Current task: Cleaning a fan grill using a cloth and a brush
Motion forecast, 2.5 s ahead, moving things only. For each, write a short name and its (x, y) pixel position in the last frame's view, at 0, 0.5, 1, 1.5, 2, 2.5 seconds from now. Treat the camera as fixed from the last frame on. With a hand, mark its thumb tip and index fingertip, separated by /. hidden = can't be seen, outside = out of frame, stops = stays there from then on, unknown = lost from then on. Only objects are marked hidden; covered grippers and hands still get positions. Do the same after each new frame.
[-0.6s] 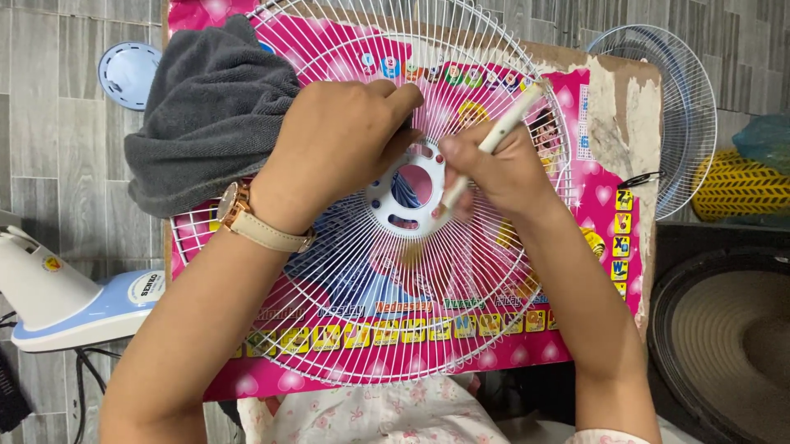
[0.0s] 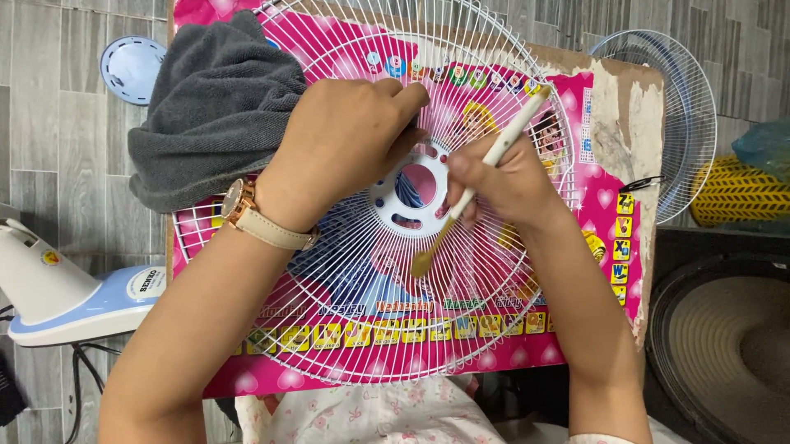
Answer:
white-handled paintbrush: (481, 176) (481, 179) (442, 250) (487, 188) (482, 194) (436, 243)
right hand: (454, 166)/(454, 193) (459, 162)/(460, 171) (406, 256)/(436, 251) (464, 168)/(477, 178) (465, 164)/(495, 169) (414, 244)/(442, 231)

